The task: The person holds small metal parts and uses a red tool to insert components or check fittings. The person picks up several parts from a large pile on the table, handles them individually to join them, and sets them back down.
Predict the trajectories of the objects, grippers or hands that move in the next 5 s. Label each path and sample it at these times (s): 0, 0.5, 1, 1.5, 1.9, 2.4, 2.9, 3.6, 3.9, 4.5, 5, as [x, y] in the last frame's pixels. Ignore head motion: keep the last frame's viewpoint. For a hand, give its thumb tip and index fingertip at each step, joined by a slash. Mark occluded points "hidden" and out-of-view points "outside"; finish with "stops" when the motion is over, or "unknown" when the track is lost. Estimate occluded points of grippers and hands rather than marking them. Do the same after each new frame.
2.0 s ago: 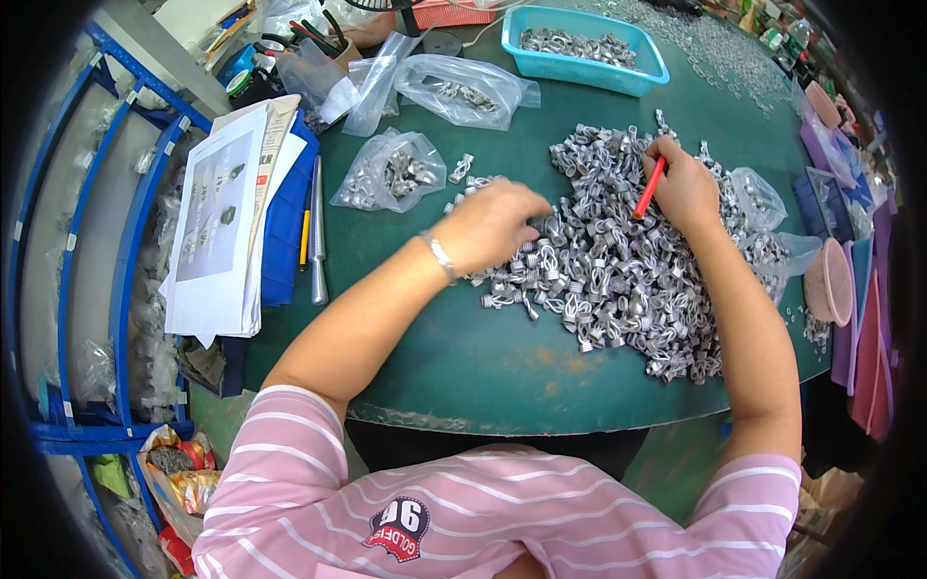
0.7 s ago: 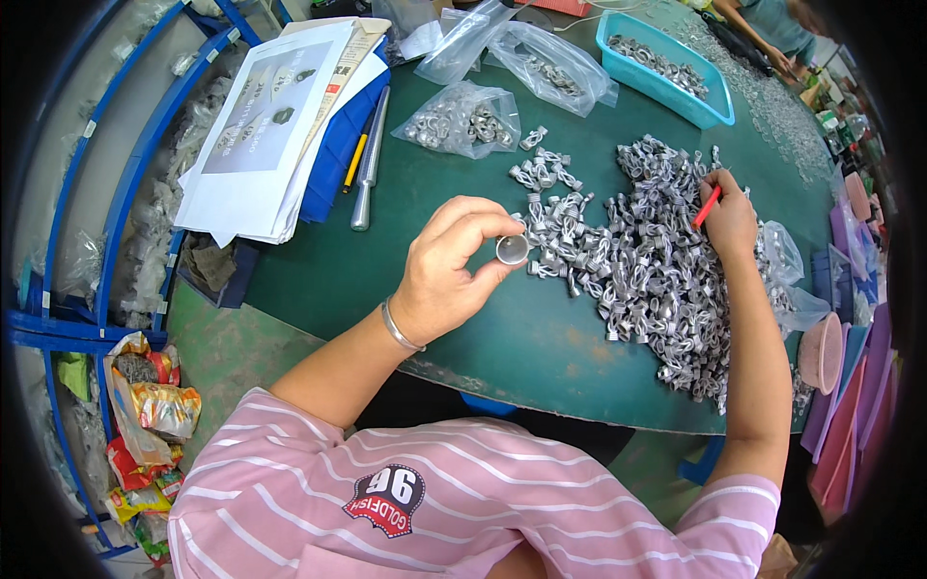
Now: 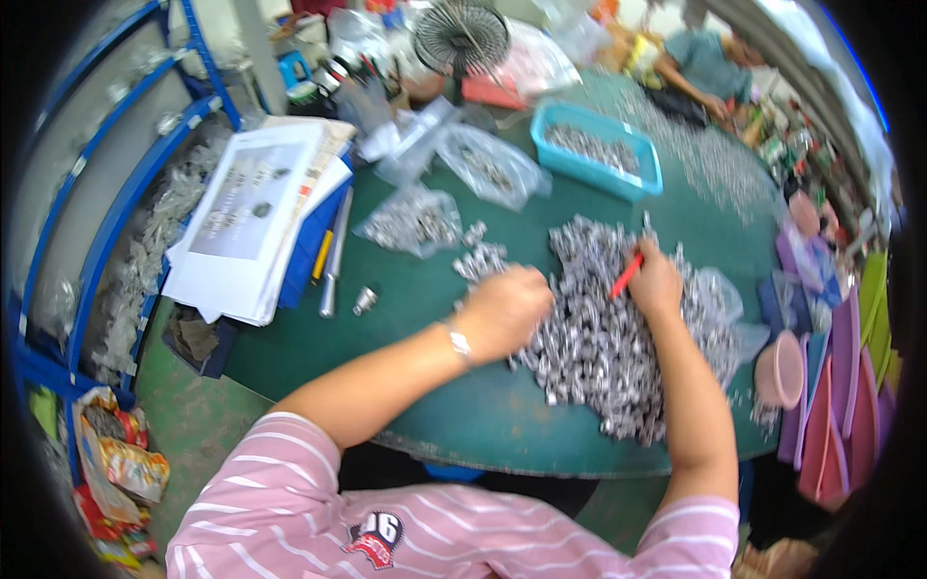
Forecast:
red pencil: [627, 274] [634, 271] [629, 268] [622, 270] [577, 296] [604, 394] [564, 419] [549, 510] [522, 466] [540, 482] [555, 495]
pile of metal clasps: [601, 326] [601, 326] [588, 334] [594, 336] [588, 352] [576, 343] [589, 327] [575, 335] stops
clear plastic bag: hidden hidden hidden hidden hidden hidden hidden [468, 473] [463, 465] [486, 473] [505, 479]
left hand: [532, 310]/[534, 301] [544, 305]/[547, 296] [505, 264]/[494, 237] [523, 316]/[526, 300] [507, 341]/[515, 322] [480, 415]/[479, 348] [470, 437]/[469, 396] [473, 484]/[479, 482] [441, 431]/[439, 417] [412, 396]/[411, 385] [396, 390]/[396, 379]
right hand: [632, 256]/[636, 254] [634, 255]/[641, 254] [632, 254]/[636, 252] [629, 255]/[630, 250] [587, 270]/[589, 263] [564, 358]/[570, 329] [537, 424]/[554, 380] [529, 494]/[526, 489] [531, 440]/[531, 426] [547, 432]/[550, 418] [556, 472]/[557, 463]

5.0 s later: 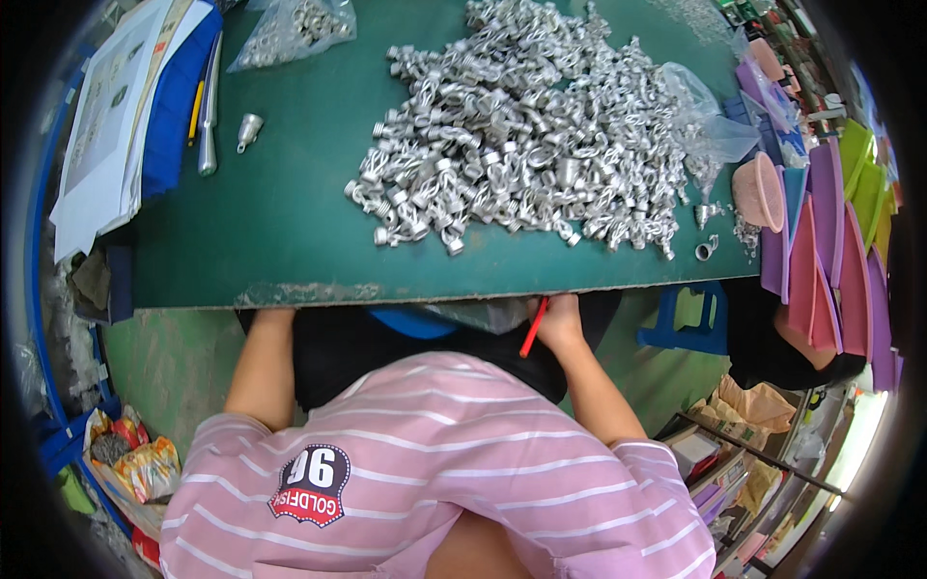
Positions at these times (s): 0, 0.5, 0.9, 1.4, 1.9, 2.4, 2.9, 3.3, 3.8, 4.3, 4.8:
red pencil: [535, 326] [560, 356] [578, 205] [545, 188] [559, 158] [690, 170] [731, 147] [583, 194] [622, 229] [563, 278] [696, 214]
bell-shaped metal cap: [568, 172] [568, 172] [568, 172] [568, 172] [568, 172] [568, 172] [568, 172] [568, 172] [576, 176] [398, 215] [249, 158]
bell-shaped metal cap: [705, 213] [705, 213] [705, 213] [705, 213] [705, 213] [705, 213] [705, 213] [705, 213] [705, 213] [705, 213] [723, 233]
clear plastic bag: [478, 314] [457, 310] [454, 322] [454, 322] [454, 322] hidden hidden hidden hidden hidden hidden
left hand: [324, 242]/[321, 230] [403, 301]/[403, 290] [409, 344]/[411, 328] [345, 249]/[345, 245] [339, 250]/[338, 246] [336, 254]/[334, 250] [334, 254]/[334, 248] [339, 255]/[338, 249] [342, 255]/[339, 244] [402, 234]/[385, 184] [256, 171]/[234, 135]
right hand: [530, 298]/[529, 288] [519, 347]/[538, 345] [570, 179]/[584, 181] [557, 167]/[558, 163] [572, 142]/[578, 133] [672, 131]/[693, 131] [744, 135]/[742, 128] [571, 177]/[603, 173] [575, 200]/[623, 193] [544, 226]/[572, 240] [696, 214]/[711, 209]

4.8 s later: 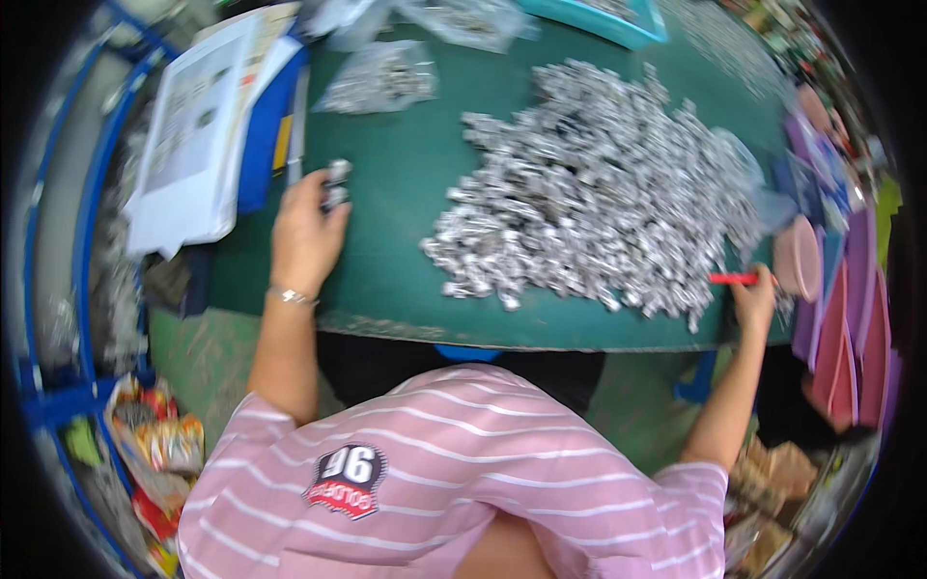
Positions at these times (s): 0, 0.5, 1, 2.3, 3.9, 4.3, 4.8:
red pencil: [736, 278] [798, 324] [746, 330] [702, 365] [499, 311] [476, 311] [473, 298]
bell-shaped metal cap: [339, 171] [356, 201] [378, 240] hidden hidden hidden hidden
bell-shaped metal cap: [333, 195] [324, 179] [380, 218] hidden hidden hidden hidden
bell-shaped metal cap: [757, 300] [769, 316] [746, 308] hidden hidden hidden hidden
clear plastic bag: hidden hidden hidden hidden [503, 345] [485, 362] [485, 362]
left hand: [339, 208]/[320, 173] [331, 185]/[326, 160] [373, 199]/[412, 197] [306, 156]/[307, 141] [474, 366]/[475, 351] [456, 330]/[448, 332] [433, 300]/[429, 298]
right hand: [735, 278]/[750, 273] [781, 291]/[787, 304] [742, 307]/[755, 317] [707, 305]/[686, 300] [502, 293]/[505, 293] [485, 290]/[482, 289] [466, 286]/[470, 280]

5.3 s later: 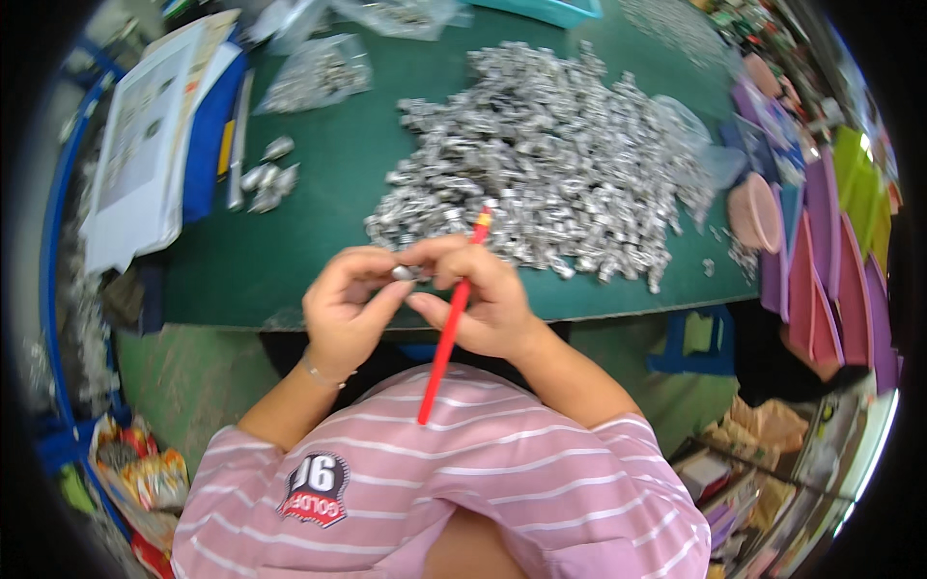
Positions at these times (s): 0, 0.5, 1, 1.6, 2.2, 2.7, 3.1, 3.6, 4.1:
red pencil: [455, 316] [659, 151] [612, 275] [534, 309] [534, 333] [521, 331] [502, 350] [502, 311] [520, 341]
small metal clasp: hidden hidden hidden [496, 264] [469, 305] [473, 297] [455, 322] [412, 297] [426, 318]
small metal clasp: hidden hidden hidden hidden hidden hidden hidden [475, 276] [477, 318]
left hand: [406, 284]/[398, 263] [386, 279]/[387, 274] [407, 272]/[412, 263] [447, 300]/[444, 270] [455, 317]/[450, 293] [446, 307]/[449, 287] [446, 294]/[461, 293] [441, 295]/[435, 288] [465, 326]/[460, 305]
right hand: [416, 299]/[442, 285] [665, 134]/[674, 136] [587, 219]/[614, 228] [496, 277]/[531, 272] [497, 302]/[521, 297] [483, 314]/[534, 301] [464, 329]/[507, 329] [486, 290]/[507, 291] [488, 318]/[519, 309]

